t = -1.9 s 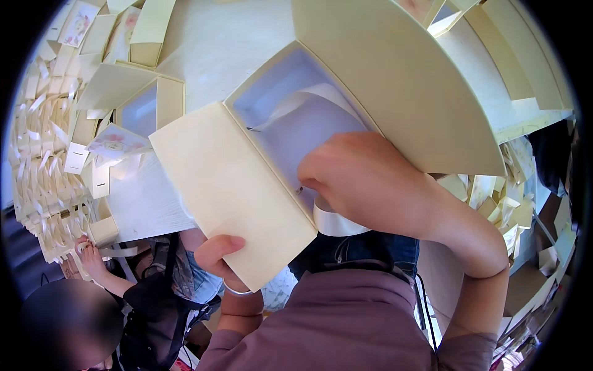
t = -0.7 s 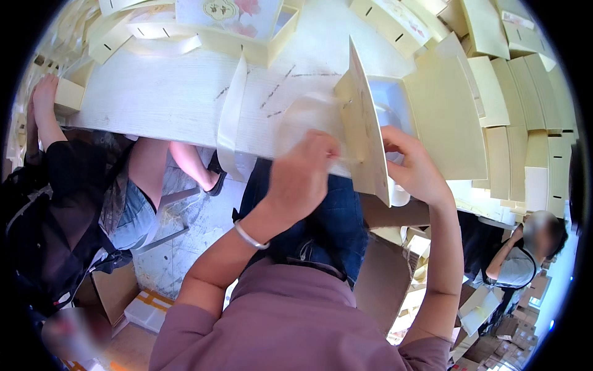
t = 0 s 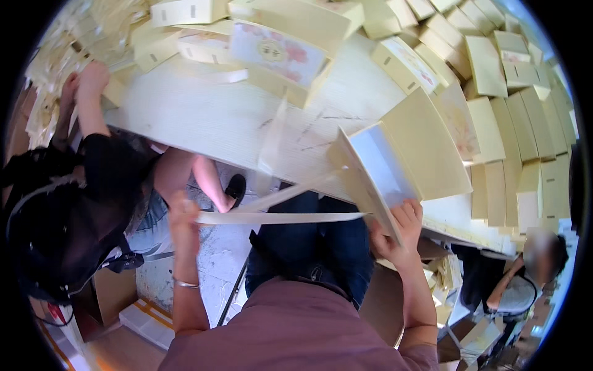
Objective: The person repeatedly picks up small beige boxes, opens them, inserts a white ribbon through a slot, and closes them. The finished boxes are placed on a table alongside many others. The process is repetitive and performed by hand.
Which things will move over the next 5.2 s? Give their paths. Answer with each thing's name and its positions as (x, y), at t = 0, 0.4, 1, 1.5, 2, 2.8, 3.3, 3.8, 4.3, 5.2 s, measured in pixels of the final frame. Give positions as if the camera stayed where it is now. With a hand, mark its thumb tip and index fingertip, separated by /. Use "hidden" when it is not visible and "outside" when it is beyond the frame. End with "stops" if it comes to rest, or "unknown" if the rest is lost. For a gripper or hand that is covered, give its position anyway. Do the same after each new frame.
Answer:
beige gift box with floral lid: (385, 169) (258, 179) (218, 78) stops
white satin ribbon: (269, 213) (241, 209) (199, 137) stops
beige gift box with floral lid: hidden hidden (338, 21) (338, 21) (336, 15) (400, 174) (390, 173) (375, 173) (387, 167) (442, 159)
white satin ribbon: hidden hidden hidden hidden hidden hidden hidden hidden (379, 163) (461, 229)
left hand: (192, 202)/(193, 197) (213, 227)/(215, 224) (213, 223)/(204, 213) (403, 102)/(412, 76) (338, 34)/(338, 6) (369, 216)/(397, 182) (369, 177)/(388, 146) (351, 144)/(352, 139) (329, 143)/(334, 137) (449, 208)/(477, 191)
right hand: (378, 223)/(382, 216) (303, 240)/(297, 226) (383, 175)/(397, 154) (489, 254)/(503, 253) (410, 216)/(422, 204) (422, 218)/(443, 193) (415, 179)/(417, 161) (377, 117)/(383, 115) (435, 159)/(430, 140) (484, 202)/(468, 218)

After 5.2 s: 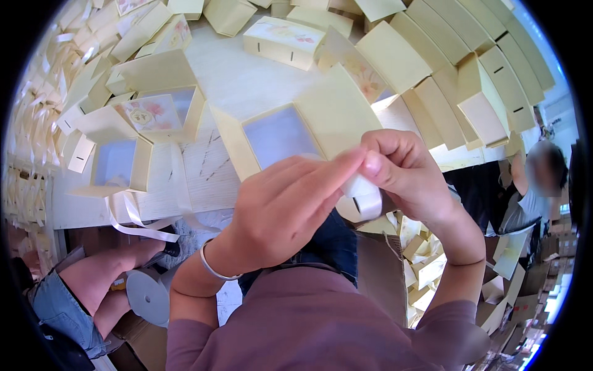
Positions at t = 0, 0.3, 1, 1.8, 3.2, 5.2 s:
beige gift box with floral lid: (281, 141) (281, 141) (281, 141) (293, 139) (283, 137) (283, 137)
white satin ribbon: (364, 195) (379, 221) (355, 184) (322, 197) (369, 87) (309, 130)
left hand: (328, 183)/(350, 149) (310, 210)/(312, 202) (246, 197)/(197, 147) (234, 178)/(216, 145) (218, 125)/(229, 122) (198, 175)/(200, 169)
right hand: (372, 155)/(372, 177) (502, 284)/(482, 268) (290, 104)/(285, 118) (254, 144)/(250, 148) (501, 112)/(485, 67) unknown

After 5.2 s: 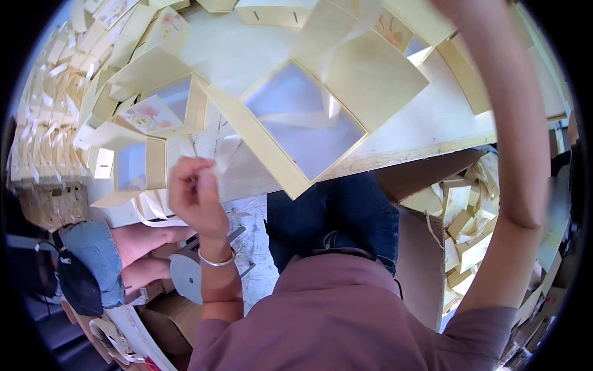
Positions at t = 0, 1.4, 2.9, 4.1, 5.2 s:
white satin ribbon: (324, 104) (280, 98) (167, 216) stops
beige gift box with floral lid: hidden hidden outside (213, 37) (289, 149)
left hand: (203, 178)/(203, 171) (246, 174)/(229, 154) (269, 224)/(264, 219) (283, 173)/(263, 151) (271, 124)/(260, 112)

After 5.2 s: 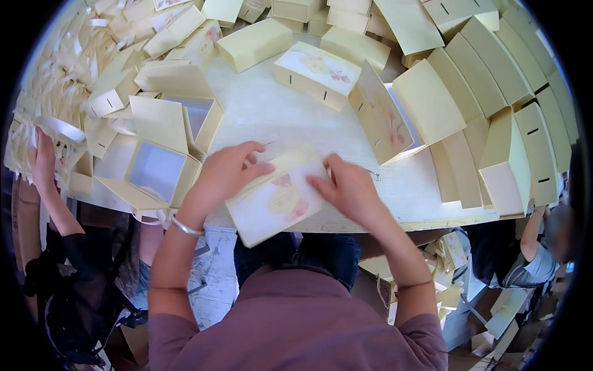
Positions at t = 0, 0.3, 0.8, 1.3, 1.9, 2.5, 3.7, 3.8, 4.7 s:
beige gift box with floral lid: (278, 195) (288, 184) (275, 177) (292, 171) (297, 177) (292, 173) (292, 173) (292, 173) (291, 183)
white satin ribbon: hidden hidden hidden hidden (298, 176) (290, 162) (296, 255) (315, 241) (317, 213)
left hand: (270, 168)/(264, 154) (309, 154)/(309, 129) (290, 165)/(289, 118) (238, 147)/(241, 128) (228, 157)/(229, 138) (256, 263)/(263, 220) (309, 248)/(324, 237) (307, 268)/(326, 253) (254, 170)/(253, 164)
right hand: (314, 181)/(325, 174) (326, 198)/(336, 178) (283, 226)/(294, 181) (296, 217)/(318, 183) (423, 223)/(429, 201) (299, 182)/(312, 184) (308, 243)/(292, 229) (337, 205)/(312, 190) (274, 154)/(276, 155)

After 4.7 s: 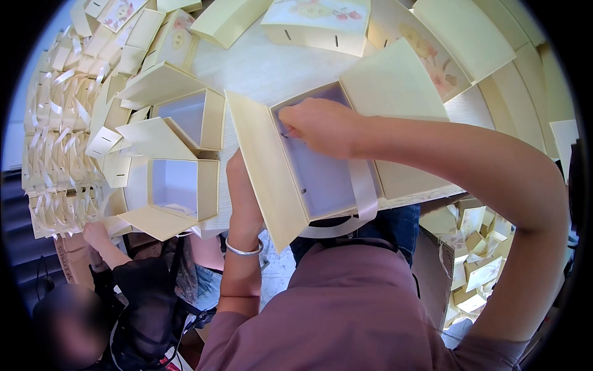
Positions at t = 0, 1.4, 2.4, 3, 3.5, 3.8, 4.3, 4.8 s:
beige gift box with floral lid: (326, 156) (349, 114) (344, 119) (344, 119) (344, 119) (344, 119) (347, 135) (275, 181)
white satin ribbon: (363, 190) (263, 176) (366, 127) (324, 99) (291, 122) (282, 139) (298, 190) (304, 239)
left hand: (278, 157)/(274, 149) (170, 228)/(167, 226) (254, 197)/(224, 174) (318, 178)/(314, 159) (238, 195)/(234, 195) (238, 236)/(205, 222) (275, 221)/(273, 215) (209, 241)/(165, 250)
right hand: (296, 131)/(299, 130) (333, 96)/(305, 63) (361, 105)/(360, 112) (343, 149)/(350, 153) (360, 200)/(346, 178) (369, 208)/(367, 188) (360, 199)/(365, 198) (342, 213)/(330, 206)

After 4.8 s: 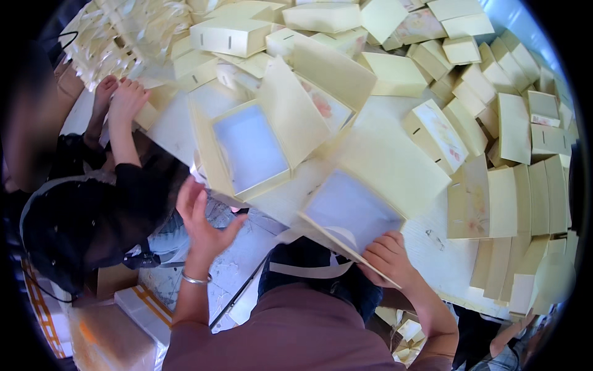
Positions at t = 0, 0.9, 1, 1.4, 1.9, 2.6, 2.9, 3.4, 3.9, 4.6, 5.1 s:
beige gift box with floral lid: (352, 213) (307, 173) stops
white satin ribbon: (315, 267) (284, 214) stops
beige gift box with floral lid: (393, 74) (390, 71) (391, 71) (395, 70) (388, 81) (427, 232) (399, 246) (390, 222) (390, 238) (397, 249) (403, 263)
left hand: (241, 213)/(207, 188) (208, 210)/(187, 198) (232, 232)/(220, 221) (263, 251)/(264, 248) (333, 270)/(338, 272) (380, 279)/(395, 260) (405, 250)/(413, 210) (397, 226)/(417, 192) (399, 219)/(398, 194) (383, 210)/(384, 209) (368, 217)/(373, 218)
right hand: (366, 264)/(364, 254) (373, 91)/(389, 77) (369, 85)/(380, 76) (394, 79)/(391, 77) (412, 104)/(428, 86) (459, 202)/(459, 197) (434, 207)/(427, 205) (435, 208)/(434, 189) (430, 209)/(427, 194) (425, 211)/(434, 198) (452, 279)/(455, 269)

